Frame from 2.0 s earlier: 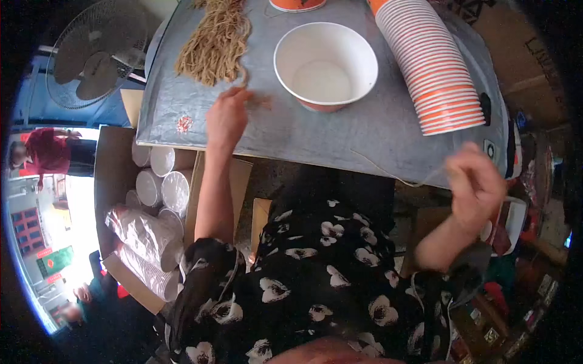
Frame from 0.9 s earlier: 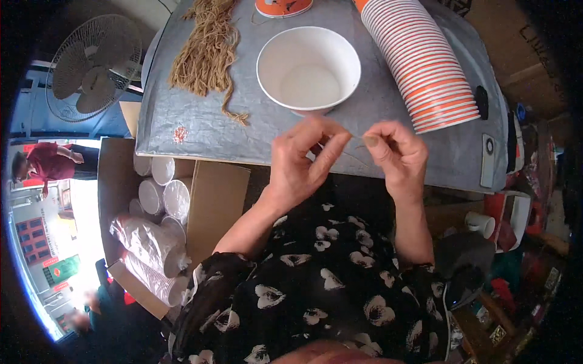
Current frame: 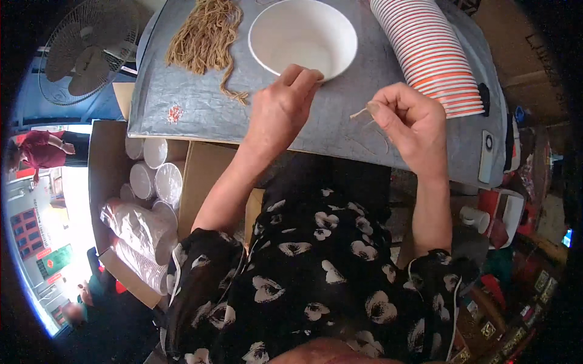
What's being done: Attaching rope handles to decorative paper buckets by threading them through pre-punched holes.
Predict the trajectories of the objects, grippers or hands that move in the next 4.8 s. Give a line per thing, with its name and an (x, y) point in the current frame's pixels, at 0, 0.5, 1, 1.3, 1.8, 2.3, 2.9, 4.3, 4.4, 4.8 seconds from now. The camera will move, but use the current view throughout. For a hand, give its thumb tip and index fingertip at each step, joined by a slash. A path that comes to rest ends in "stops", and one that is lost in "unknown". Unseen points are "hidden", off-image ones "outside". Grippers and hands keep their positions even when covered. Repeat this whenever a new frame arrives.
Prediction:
orange paper bucket with white interior: (302, 42) (324, 67) (326, 67) (328, 68) (334, 60) (329, 58) (333, 54) (291, 39) (291, 39) (297, 36)
single strand of jute twine: (376, 119) (345, 116) (341, 114) (339, 114) (351, 117) (349, 114) (344, 109) (336, 117) (345, 121) (363, 111)
left hand: (315, 89)/(316, 79) (301, 125)/(311, 110) (301, 127)/(311, 112) (302, 127)/(312, 112) (303, 114)/(321, 104) (314, 103)/(327, 97) (328, 102)/(336, 96) (339, 108)/(355, 96) (350, 106)/(355, 108) (357, 113)/(350, 126)
right hand: (372, 108)/(376, 111) (332, 103)/(337, 102) (327, 104)/(332, 103) (326, 108)/(329, 108) (334, 95)/(332, 97) (351, 115)/(344, 99) (342, 103)/(335, 104) (344, 137)/(348, 131) (349, 138)/(354, 134) (372, 114)/(374, 116)

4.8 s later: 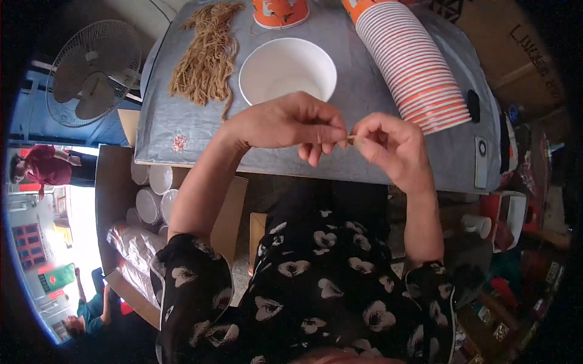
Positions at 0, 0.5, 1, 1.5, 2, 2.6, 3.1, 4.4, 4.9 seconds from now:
single strand of jute twine: (350, 139) (349, 127) (348, 126) (344, 118) (335, 124) (326, 126) (323, 129) (317, 113) (322, 118)
left hand: (344, 142)/(339, 153) (338, 125)/(338, 137) (337, 124)/(343, 133) (329, 119)/(336, 119) (320, 128)/(327, 125) (315, 134)/(318, 126) (310, 131)/(308, 121) (307, 116)/(309, 111) (313, 125)/(316, 113)
right hand: (358, 141)/(360, 143) (366, 135)/(362, 120) (365, 126)/(364, 126) (359, 111)/(358, 114) (347, 108)/(345, 112) (328, 108)/(326, 112) (320, 117)/(320, 124) (321, 129)/(324, 115) (329, 127)/(327, 120)

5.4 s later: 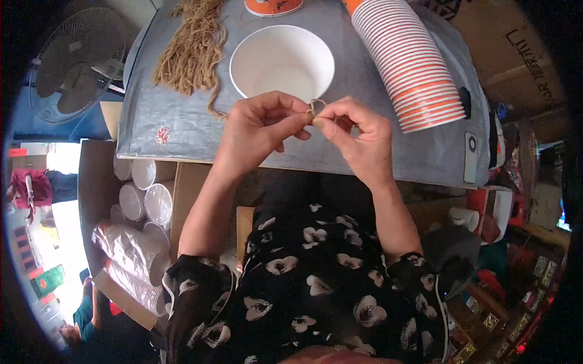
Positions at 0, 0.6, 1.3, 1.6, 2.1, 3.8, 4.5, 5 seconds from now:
single strand of jute twine: (314, 112) (315, 115) (317, 118) (318, 120) (317, 122) (313, 129) (313, 129) (309, 134)
left hand: (305, 117)/(304, 113) (307, 117)/(308, 112) (306, 123)/(309, 113) (309, 128)/(311, 117) (308, 127)/(310, 121) (304, 129)/(306, 124) (303, 124)/(306, 120) (302, 135)/(301, 126)
right hand: (320, 122)/(320, 117) (321, 122)/(319, 122) (319, 122)/(317, 121) (323, 121)/(320, 122) (323, 121)/(320, 126) (319, 126)/(317, 125) (321, 125)/(318, 126) (316, 131)/(313, 130)

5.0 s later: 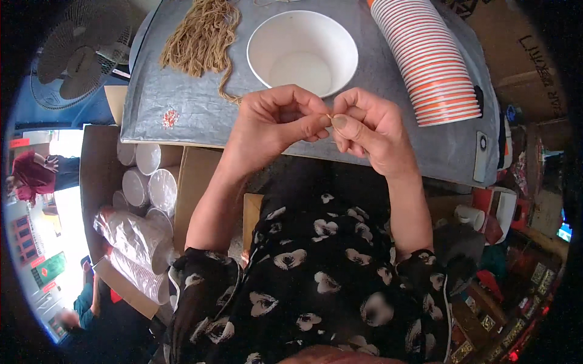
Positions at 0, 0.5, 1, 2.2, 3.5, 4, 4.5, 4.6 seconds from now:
single strand of jute twine: (331, 120) (338, 121) (339, 121) (342, 112) (408, 98) (441, 92) (420, 83) (407, 91)
left hand: (324, 121)/(322, 111) (326, 120)/(327, 113) (328, 121)/(329, 114) (331, 110)/(333, 109) (325, 103)/(325, 93) (305, 97)/(295, 86) (357, 110)/(349, 91) (384, 136)/(377, 105)
right hand: (338, 118)/(334, 116) (350, 111)/(341, 113) (350, 109)/(344, 114) (353, 104)/(349, 106) (442, 107)/(432, 99) (474, 108)/(464, 104) (457, 110)/(447, 101) (445, 110)/(434, 99)

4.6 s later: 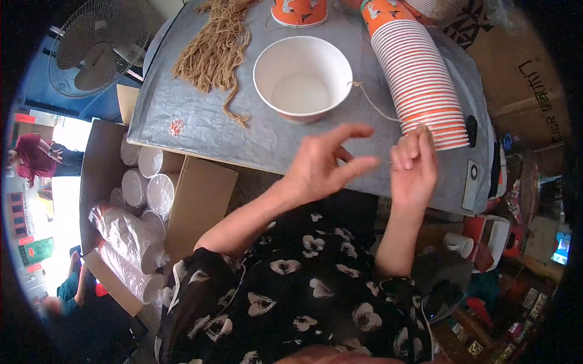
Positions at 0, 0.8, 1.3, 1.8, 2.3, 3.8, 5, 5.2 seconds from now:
single strand of jute twine: (394, 119) (386, 122) (384, 120) (375, 122) (385, 125) (322, 25) (302, 77) (296, 78)
left hand: (368, 161)/(365, 132) (312, 143)/(310, 141) (329, 162)/(330, 159) (335, 164)/(338, 139) (317, 151)/(315, 149) (295, 118)/(291, 101) (268, 141)/(278, 127) (272, 141)/(279, 128)
right hand: (429, 137)/(419, 127) (398, 132)/(391, 127) (404, 126)/(395, 121) (384, 130)/(376, 125) (396, 133)/(389, 128) (330, 21)/(328, 21) (306, 114)/(309, 112) (304, 117)/(309, 115)

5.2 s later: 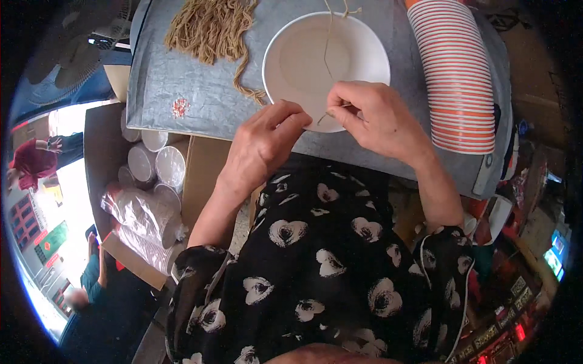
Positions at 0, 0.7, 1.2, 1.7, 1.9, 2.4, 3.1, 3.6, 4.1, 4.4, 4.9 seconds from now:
orange paper bucket with white interior: (326, 71) (324, 71) (323, 69) (324, 69) (323, 68) (324, 58) (343, 67) (337, 55) (309, 34) stops
single strand of jute twine: (326, 59) (326, 61) (322, 59) (324, 59) (319, 60) (321, 50) (314, 43) (308, 41) (306, 48) stops
left hand: (297, 132)/(305, 119) (301, 131)/(311, 122) (301, 129)/(311, 115) (304, 129)/(316, 116) (305, 129)/(316, 118) (308, 122)/(320, 111) (345, 73)/(348, 65) (352, 81)/(350, 68) (321, 81)/(318, 72) (314, 90)/(312, 83) (329, 90)/(323, 84)
right hand: (335, 109)/(340, 105) (338, 112)/(341, 109) (336, 110)/(340, 110) (337, 112)/(339, 110) (334, 116)/(338, 114) (336, 99)/(340, 95) (353, 79)/(369, 64) (369, 75)/(376, 75) (373, 100)/(362, 96) (358, 98)/(340, 92) (341, 116)/(334, 116)

